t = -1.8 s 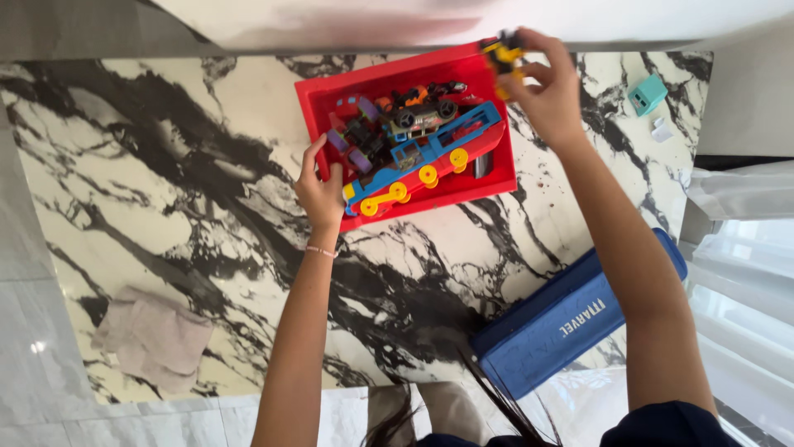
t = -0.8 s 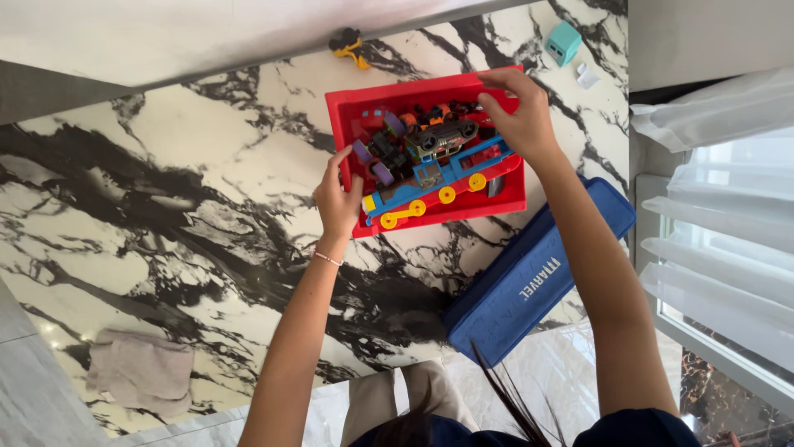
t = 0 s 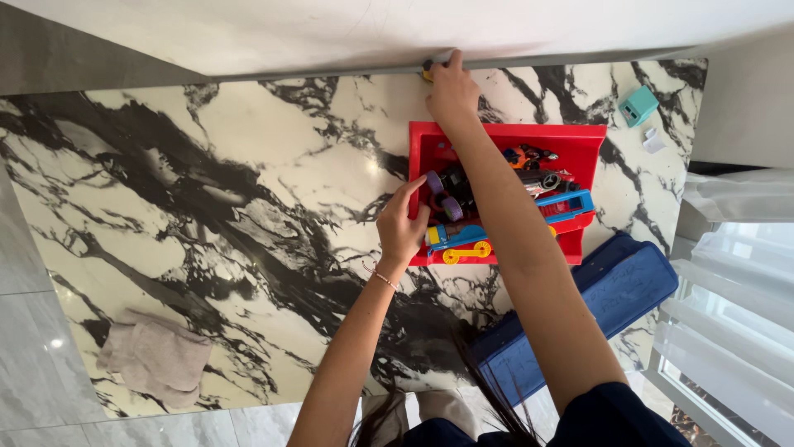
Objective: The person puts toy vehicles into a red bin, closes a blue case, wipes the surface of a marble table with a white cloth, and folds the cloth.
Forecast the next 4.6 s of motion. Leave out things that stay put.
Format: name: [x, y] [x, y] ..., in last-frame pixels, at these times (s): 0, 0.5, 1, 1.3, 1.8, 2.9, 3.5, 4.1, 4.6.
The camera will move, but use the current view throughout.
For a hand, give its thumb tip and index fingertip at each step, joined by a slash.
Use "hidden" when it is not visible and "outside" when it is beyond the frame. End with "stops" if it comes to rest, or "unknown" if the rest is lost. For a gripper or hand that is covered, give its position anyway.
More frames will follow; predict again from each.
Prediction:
yellow and black toy construction vehicle: [429, 71] [428, 92] [424, 108] [444, 165] [422, 127] stops
red plastic bin: [502, 194] [507, 193] [502, 193] [498, 190] [489, 183] [494, 167] [493, 165] [495, 163] [487, 169]
teal toy truck cab: [638, 106] [638, 106] [638, 106] [638, 106] [638, 106] [633, 145] [580, 141] stops
small white plastic toy piece: [653, 140] [653, 140] [653, 140] [653, 140] [653, 140] [653, 140] [650, 142] [648, 145] [449, 135]
left hand: [422, 203]/[421, 177] [423, 205]/[423, 179] [425, 205]/[425, 180] [425, 205]/[425, 179] [427, 197]/[431, 171] [436, 178]/[438, 150] [432, 178]/[436, 150] [432, 178]/[435, 150] [427, 200]/[427, 171]
right hand: [435, 98]/[435, 73] [434, 103]/[437, 85] [438, 133]/[436, 120] [469, 196]/[460, 178] [600, 180]/[623, 160] [626, 158]/[665, 140] [641, 142]/[662, 127] [660, 159]/[668, 145] [601, 222]/[620, 201]

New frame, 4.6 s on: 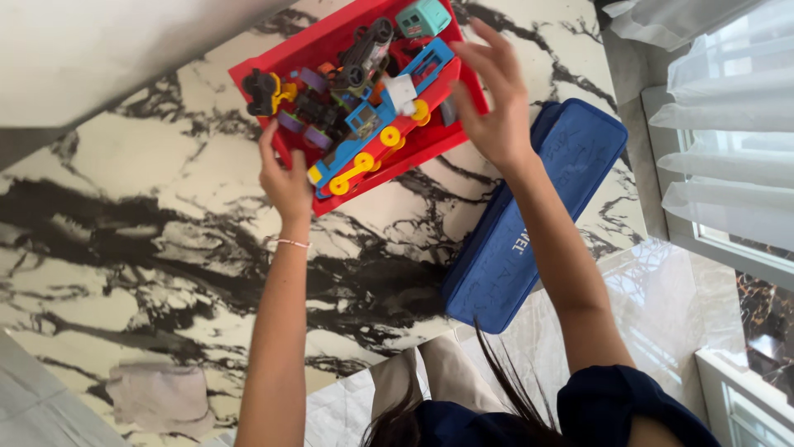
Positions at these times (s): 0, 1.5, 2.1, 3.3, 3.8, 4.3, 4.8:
red plastic bin: [357, 97] [368, 372] stops
blue Marvel case: [531, 221] [531, 221] [537, 216] [498, 267] [496, 271] [498, 267] [481, 270]
left hand: [294, 154]/[275, 123] [315, 207]/[281, 179] [450, 307]/[444, 286] [425, 343]/[415, 322] [428, 338]/[416, 324] [428, 335]/[418, 311] [442, 348]/[425, 305]
right hand: [452, 95]/[450, 62] [409, 189]/[438, 152] [513, 295]/[540, 281] [471, 339]/[491, 319] [490, 305]/[505, 287] [491, 306]/[518, 291] [486, 299]/[479, 298]

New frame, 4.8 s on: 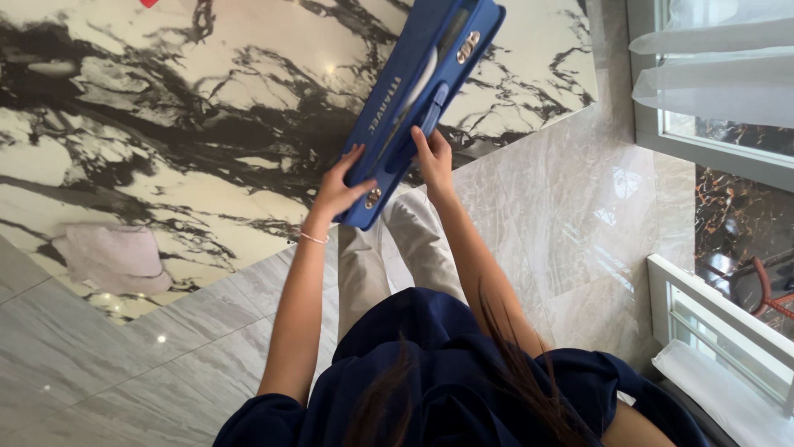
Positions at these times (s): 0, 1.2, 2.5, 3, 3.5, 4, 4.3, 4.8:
blue Marvel case: [416, 106] [355, 159] [265, 193] [245, 200] [243, 203] [254, 195] [266, 182] [283, 177]
left hand: [375, 184]/[359, 143] [352, 211]/[330, 176] [321, 211]/[305, 182] [293, 224]/[269, 195] [303, 222]/[282, 196] [309, 216]/[283, 185] [342, 183]/[321, 144] [365, 185]/[340, 126]
right hand: [417, 129]/[413, 134] [420, 101]/[425, 97] [365, 137]/[345, 137] [342, 145]/[335, 140] [351, 141]/[345, 139] [378, 138]/[373, 133] [378, 134]/[375, 128] [406, 125]/[404, 121]

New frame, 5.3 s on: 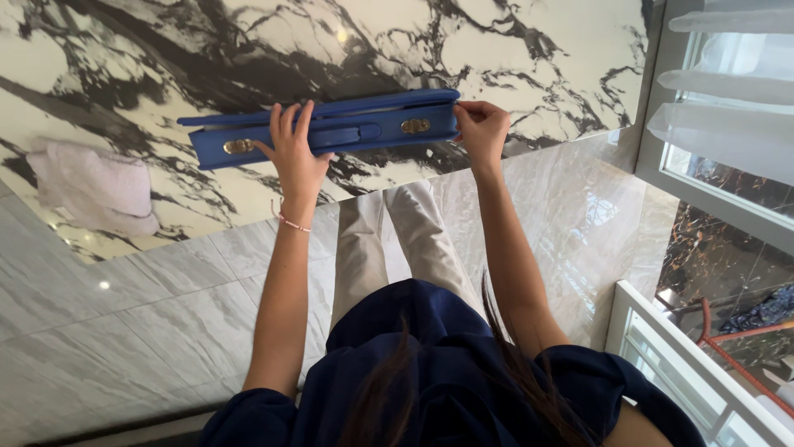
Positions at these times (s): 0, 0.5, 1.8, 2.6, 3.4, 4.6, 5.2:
blue Marvel case: [323, 128] [329, 128] [277, 136] [281, 133] [304, 125] outside outside
left hand: [335, 156]/[312, 102] [343, 153]/[321, 110] [192, 162]/[194, 146] [198, 148]/[205, 142] [216, 150]/[199, 147] [199, 66]/[115, 49] [200, 65]/[115, 51]
right hand: [456, 106]/[457, 105] [382, 121]/[386, 117] [227, 148]/[229, 142] [269, 155]/[265, 146] [317, 147]/[328, 129] outside outside

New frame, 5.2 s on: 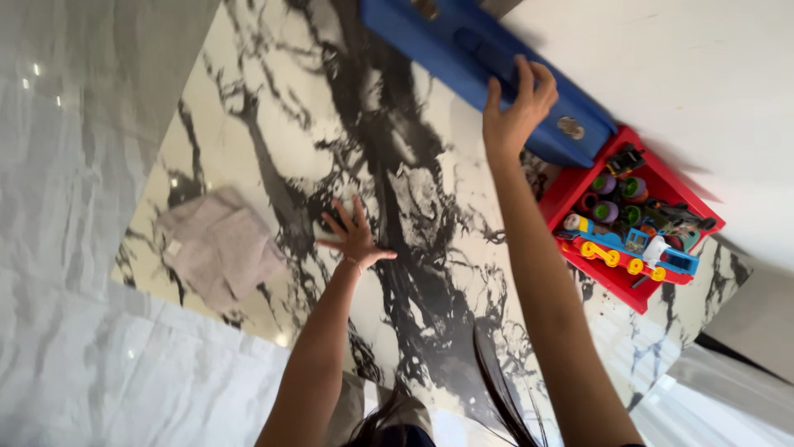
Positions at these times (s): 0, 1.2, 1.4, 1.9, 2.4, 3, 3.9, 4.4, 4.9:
blue Marvel case: [489, 70] [540, 162] hidden hidden hidden hidden hidden hidden hidden
white cloth: [221, 247] [334, 279] [393, 327] [547, 445] outside outside outside [755, 291] [612, 392]
left hand: [398, 253]/[352, 195] [352, 301]/[335, 279] [413, 359]/[402, 329] outside/[479, 432] outside outside outside [612, 426]/[583, 413] outside
right hand: [484, 91]/[505, 72] [392, 277]/[396, 245] [411, 337]/[417, 318] outside/[553, 434] outside outside [774, 416]/outside [721, 283]/[736, 262] [610, 397]/[606, 384]

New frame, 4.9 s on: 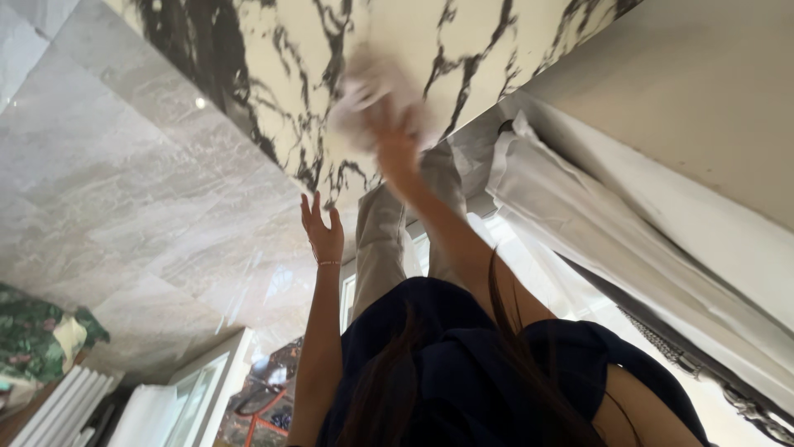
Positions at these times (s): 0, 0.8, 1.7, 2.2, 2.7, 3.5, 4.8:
white cloth: [376, 102] [533, 34] outside [211, 94] outside outside [308, 38]
left hand: [335, 209]/[319, 191] [372, 162]/[333, 126] [396, 126]/[320, 78] [396, 133]/[331, 85] [396, 124]/[319, 76] [395, 125]/[319, 78] [335, 150]/[306, 128]
right hand: [379, 125]/[376, 97] [511, 67]/[542, 20] outside [250, 83]/[215, 59] outside outside [306, 31]/outside

